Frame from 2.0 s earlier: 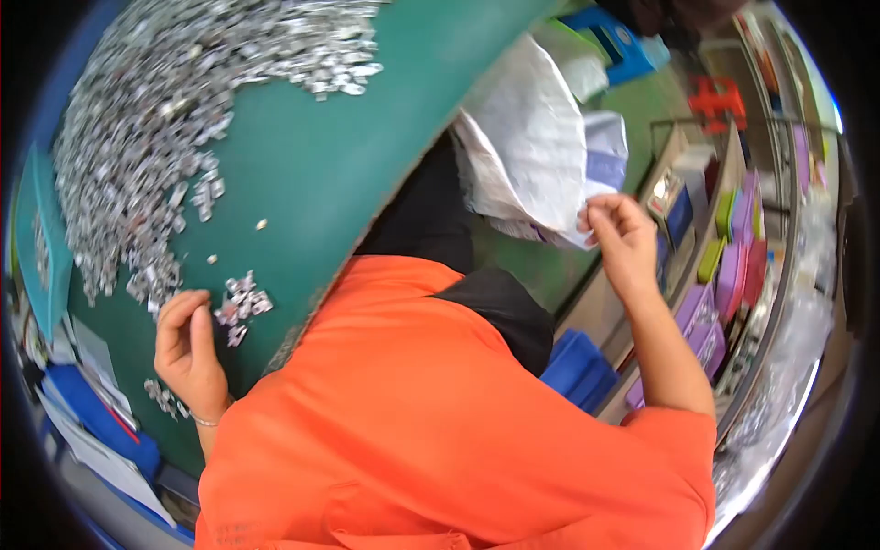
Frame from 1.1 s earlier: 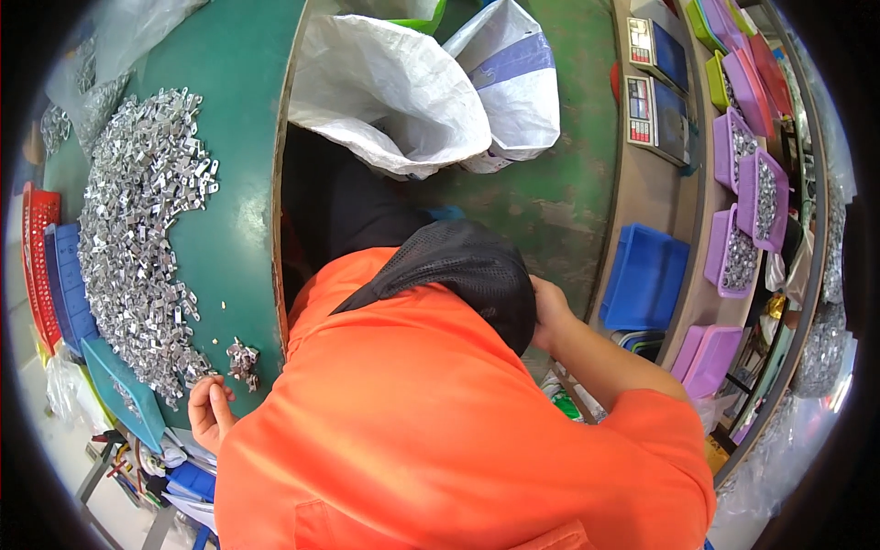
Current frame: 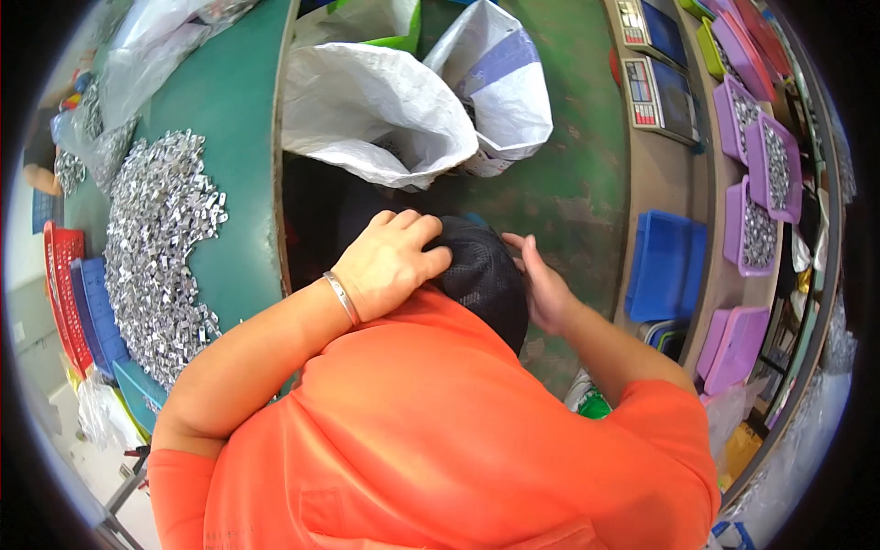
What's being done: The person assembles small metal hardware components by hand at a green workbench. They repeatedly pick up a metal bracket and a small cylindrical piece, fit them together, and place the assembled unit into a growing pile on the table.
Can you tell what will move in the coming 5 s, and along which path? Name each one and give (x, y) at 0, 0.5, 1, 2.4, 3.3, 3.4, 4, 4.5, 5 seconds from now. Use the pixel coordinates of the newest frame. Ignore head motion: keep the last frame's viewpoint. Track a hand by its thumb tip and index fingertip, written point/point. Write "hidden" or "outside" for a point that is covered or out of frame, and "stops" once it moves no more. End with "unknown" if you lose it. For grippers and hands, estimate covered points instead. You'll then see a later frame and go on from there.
left hand: (423, 272)/(434, 258) (429, 264)/(436, 255) (401, 265)/(410, 255) (348, 268)/(347, 262) (405, 274)/(395, 249) (432, 267)/(427, 242) (372, 300)/(373, 268) (345, 318)/(327, 296) (253, 393)/(238, 390)
right hand: (521, 240)/(497, 240) (496, 336)/(514, 325) (508, 307)/(519, 315) (489, 277)/(514, 290) (438, 286)/(433, 194) (456, 280)/(441, 201) (430, 253)/(416, 198) (464, 210)/(464, 192) (231, 295)/(214, 291)

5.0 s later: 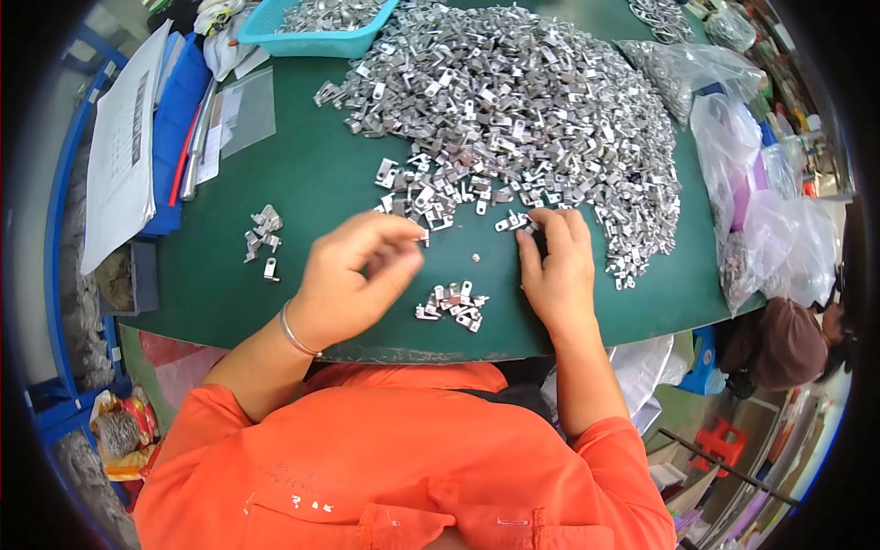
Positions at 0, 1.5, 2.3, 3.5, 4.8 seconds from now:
small metal bracket: hidden hidden hidden (497, 243) (268, 226)
left hand: (411, 264)/(416, 236) (440, 264)/(451, 239) (422, 240)/(437, 212) (438, 254)/(447, 228) (263, 237)/(257, 235)
right hand: (523, 236)/(535, 217) (501, 213)/(508, 200) (493, 206)/(480, 182) (511, 243)/(507, 233) (488, 216)/(477, 209)

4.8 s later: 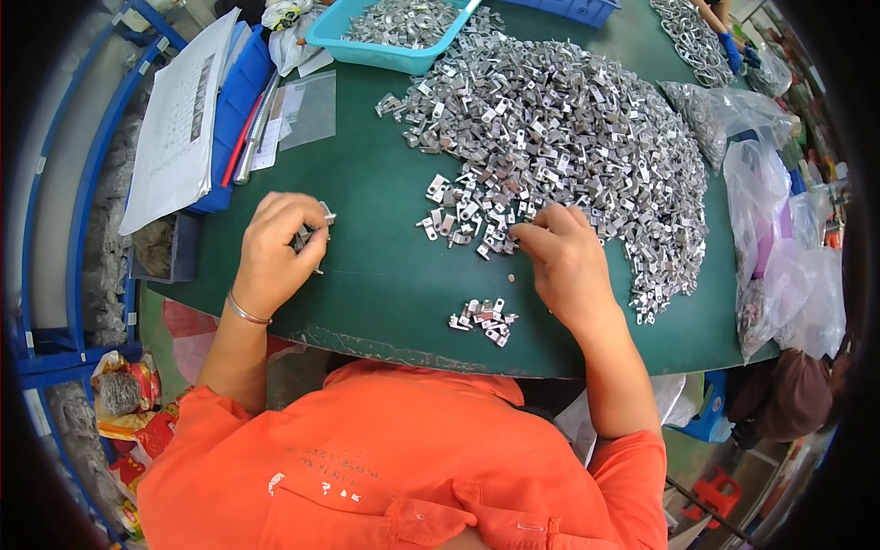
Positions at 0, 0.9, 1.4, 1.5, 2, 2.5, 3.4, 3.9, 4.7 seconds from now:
small metal bracket: (514, 238) (501, 257) (322, 219) hidden hidden hidden hidden hidden hidden
small metal bracket: hidden hidden (523, 252) (523, 250) (501, 265) (429, 241) hidden hidden hidden
left hand: (319, 228)/(315, 224) (495, 269)/(498, 247) (310, 224)/(311, 214) (315, 213)/(314, 202) (487, 279)/(489, 261) (415, 242)/(420, 232) (469, 253)/(469, 231) (452, 261)/(453, 252) (444, 281)/(438, 261)
right hand: (532, 241)/(523, 234) (516, 260)/(512, 252) (522, 257)/(525, 242) (523, 260)/(520, 240) (508, 274)/(504, 240) (512, 272)/(496, 262) (500, 231)/(489, 229) (508, 238)/(500, 232) (623, 541)/(657, 536)

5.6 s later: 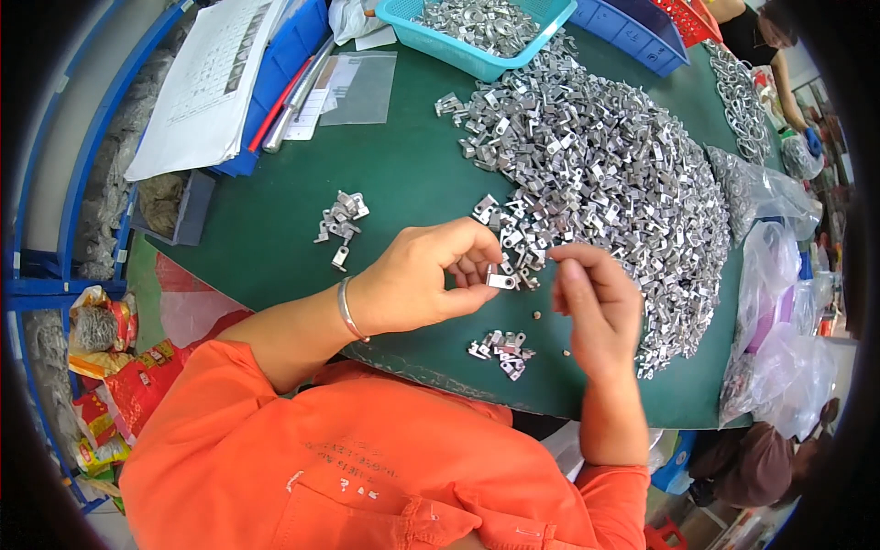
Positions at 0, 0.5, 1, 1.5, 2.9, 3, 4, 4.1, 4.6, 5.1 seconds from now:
small metal bracket: (500, 279) (502, 292) (506, 289) (490, 303) hidden hidden hidden hidden hidden hidden
small metal bracket: hidden hidden hidden hidden hidden hidden (509, 300) (510, 302) (347, 211) hidden
left hand: (490, 292)/(493, 262) (491, 301)/(496, 275) (495, 302)/(500, 277) (475, 314)/(484, 294) (488, 305)/(499, 291) (486, 304)/(494, 294) (499, 313)/(506, 292) (496, 310)/(504, 297) (341, 214)/(342, 206) (493, 305)/(497, 284)
right hand: (564, 267)/(550, 254) (518, 295)/(514, 289) (515, 296)/(522, 289) (541, 275)/(542, 268) (526, 296)/(523, 285) (533, 294)/(528, 282) (520, 309)/(525, 297) (519, 308)/(523, 301) (531, 281)/(530, 268) (513, 296)/(525, 268)

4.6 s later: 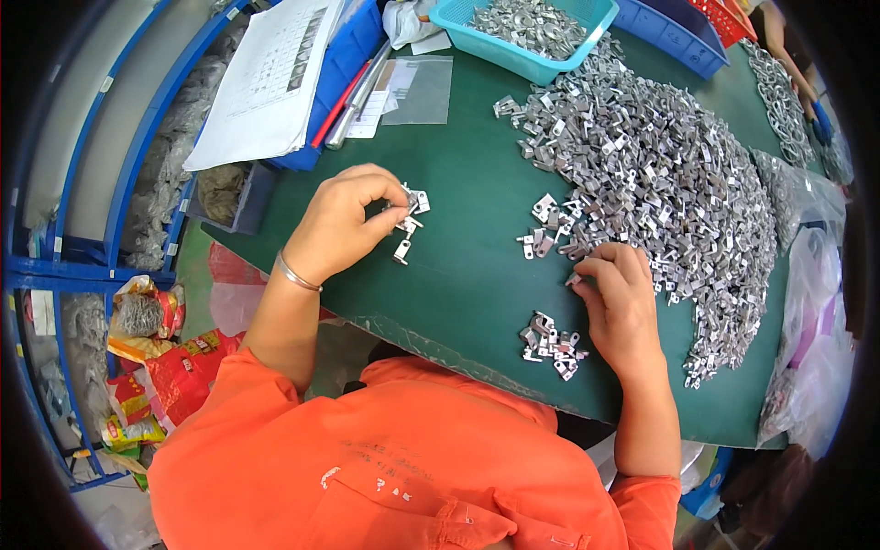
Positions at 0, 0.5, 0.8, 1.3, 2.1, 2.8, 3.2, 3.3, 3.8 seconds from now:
small metal bracket: (573, 279) (564, 290) (560, 301) (544, 328) hidden hidden hidden hidden hidden
small metal bracket: hidden hidden hidden (579, 296) (564, 300) (572, 293) (573, 246) hidden hidden
left hand: (404, 211)/(405, 203) (550, 303)/(555, 282) (550, 310)/(557, 293) (536, 340)/(537, 317) (537, 243)/(525, 215) (537, 280)/(544, 252) (558, 242)/(558, 234) (557, 154)/(554, 142) (523, 258)/(523, 239)
right hand: (587, 282)/(586, 268) (569, 295)/(582, 266) (573, 309)/(573, 294) (586, 303)/(593, 291) (581, 309)/(583, 305) (589, 289)/(582, 283) (589, 285)/(584, 273) (595, 277)/(589, 265) (589, 277)/(585, 265)

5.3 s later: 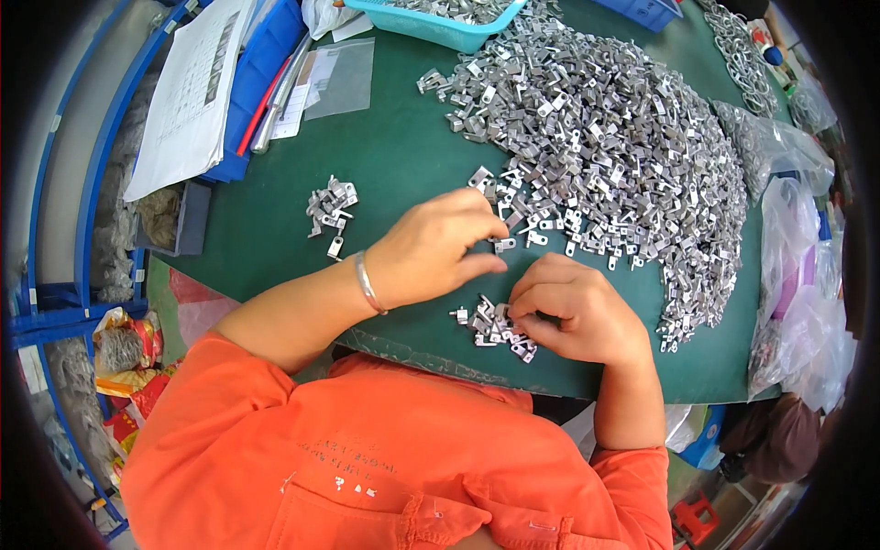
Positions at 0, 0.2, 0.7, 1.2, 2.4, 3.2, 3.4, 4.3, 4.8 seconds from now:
small metal bracket: (503, 245) (510, 245) (522, 259) (502, 305) hidden hidden hidden hidden hidden
small metal bracket: hidden hidden hidden hidden (519, 249) (511, 299) hidden hidden hidden
small metal bracket: hidden hidden hidden hidden hidden (534, 247) (496, 308) hidden hidden
small metal bracket: hidden hidden hidden hidden hidden hidden (501, 249) (512, 282) (509, 295)
left hand: (492, 257)/(499, 235) (497, 258)/(507, 237) (504, 272)/(518, 236) (494, 235)/(499, 202) (494, 223)/(501, 223) (498, 241)/(505, 219) (498, 255)/(503, 236) (490, 290)/(500, 284) (501, 245)/(513, 221)
right hand: (526, 315)/(519, 307) (530, 274)/(531, 261) (528, 269)/(536, 259) (521, 313)/(521, 307) (528, 259)/(524, 244) (540, 268)/(539, 259) (516, 312)/(516, 306) (530, 293)/(524, 281) (545, 263)/(539, 251)

